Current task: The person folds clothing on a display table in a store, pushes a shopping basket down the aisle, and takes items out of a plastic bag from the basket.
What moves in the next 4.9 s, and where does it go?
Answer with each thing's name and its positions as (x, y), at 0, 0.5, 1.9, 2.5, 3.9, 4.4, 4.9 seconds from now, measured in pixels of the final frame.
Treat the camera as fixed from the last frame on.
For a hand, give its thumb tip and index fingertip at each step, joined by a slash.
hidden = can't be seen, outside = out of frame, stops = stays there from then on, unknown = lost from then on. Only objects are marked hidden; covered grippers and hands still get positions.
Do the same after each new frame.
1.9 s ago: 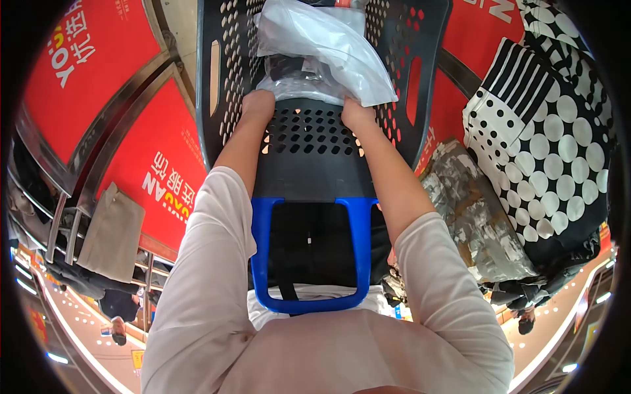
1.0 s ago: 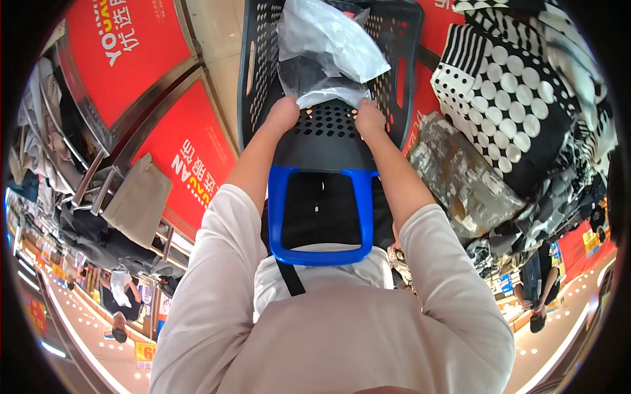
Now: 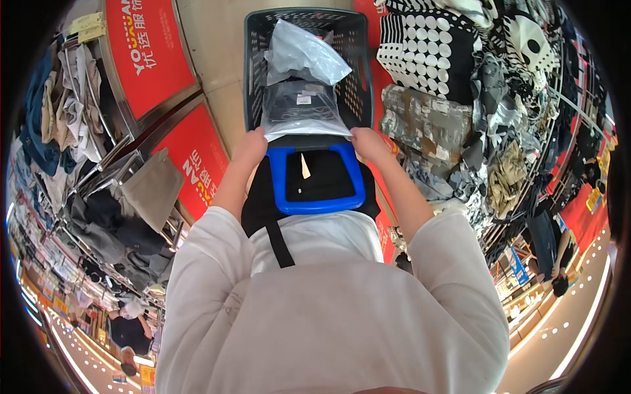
black shopping basket with blue handle: (308, 98) (308, 98) (303, 83) (292, 30) hidden hidden hidden
white and clear plastic zip bag: (304, 110) (303, 122) (299, 133) (301, 80) hidden hidden hidden
folded black trousers with tags: (302, 102) (305, 113) (303, 124) (307, 70) hidden hidden hidden
left hand: (262, 138)/(261, 138) (244, 149)/(244, 145) (330, 210)/(327, 195) (329, 140)/(333, 102) unknown
right hand: (351, 138)/(355, 138) (347, 161)/(349, 160) (338, 172)/(343, 174) (341, 121)/(345, 122) unknown

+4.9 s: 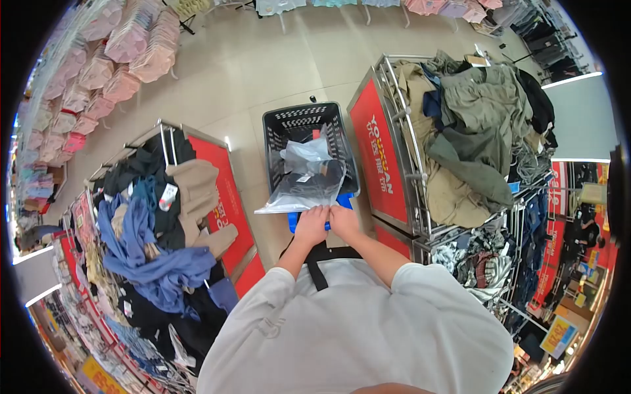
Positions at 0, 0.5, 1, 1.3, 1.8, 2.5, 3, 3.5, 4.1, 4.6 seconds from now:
black shopping basket with blue handle: (308, 158) (310, 96) (319, 49) (329, 35) (365, 23) (419, 30) (440, 36) (458, 44) (475, 50) (468, 40)
white and clear plastic zip bag: (308, 188) (299, 96) (321, 37) (324, 18) outside (417, 4) (440, 11) (462, 24) (484, 33) (527, 20)
folded black trousers with tags: (312, 183) (303, 93) (326, 35) (329, 18) outside (420, 7) (442, 13) (464, 26) hidden hidden
left hand: (325, 229)/(326, 207) (303, 126)/(311, 110) (304, 56)/(311, 51) (302, 27)/(304, 26) outside outside (431, 5)/(432, 6) (448, 13)/(449, 14) (474, 27)/(473, 27) (475, 23)/(474, 24)
right hand: (330, 212)/(333, 214) (314, 118)/(316, 122) (325, 51)/(326, 54) (321, 26)/(323, 30) (347, 1)/(344, 4) (411, 5)/(409, 7) (441, 15)/(439, 18) (458, 23)/(456, 24) (487, 38)/(484, 39) (539, 33)/(537, 31)

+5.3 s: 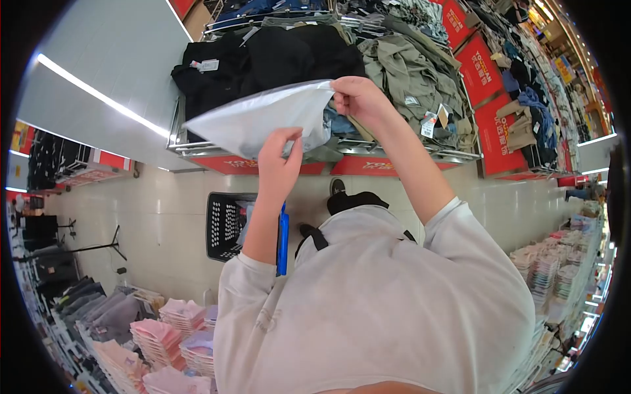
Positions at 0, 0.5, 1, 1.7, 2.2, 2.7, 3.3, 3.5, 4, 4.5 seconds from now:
white and clear plastic zip bag: (264, 121) (286, 79) (294, 56) (266, 70) (274, 70) (271, 70) (281, 54) (280, 58) (301, 86) (281, 93)
left hand: (299, 140)/(299, 129) (315, 60)/(311, 57) (324, 45)/(320, 36) (287, 55)/(292, 46) (281, 60)/(277, 55) (257, 69)/(253, 63) (196, 83)/(194, 78) (195, 84)/(196, 77) (256, 111)/(264, 97) (255, 82)/(254, 77)
right hand: (334, 83)/(336, 88) (338, 50)/(331, 57) (331, 44)/(333, 52) (297, 53)/(301, 65) (296, 56)/(302, 71) (297, 61)/(294, 73) (366, 27)/(369, 35) (361, 30)/(363, 37) (368, 61)/(371, 70) (313, 68)/(311, 57)

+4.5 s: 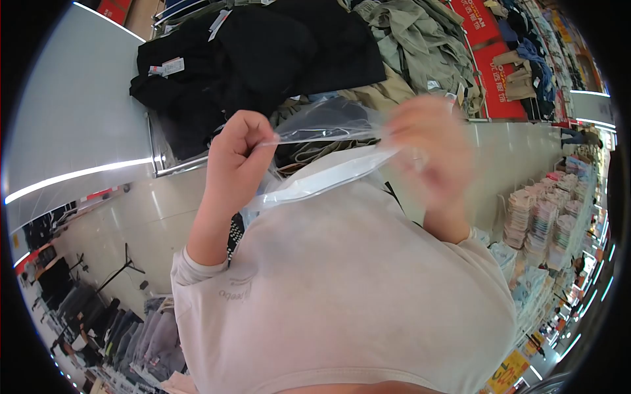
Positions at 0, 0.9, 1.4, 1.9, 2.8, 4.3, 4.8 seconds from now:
white and clear plastic zip bag: (320, 158) (344, 162) (364, 135) (402, 77) (389, 67) (272, 101) (279, 98)
folded olive green trousers: (311, 155) hidden hidden hidden hidden (477, 65) (503, 52)
folded black trousers with tags: hidden hidden hidden hidden (365, 29) (423, 42) (423, 42)
left hand: (274, 141)/(271, 136) (329, 152)/(343, 143) (308, 103)/(317, 93) (323, 67)/(316, 60) (289, 53)/(295, 49) (156, 138)/(160, 132) (158, 131)/(162, 124)
right hand: (389, 156)/(391, 144) (329, 154)/(322, 151) (345, 140)/(335, 128) (432, 76)/(418, 74) (427, 58)/(415, 60) (515, 69)/(509, 61) (510, 51)/(502, 44)

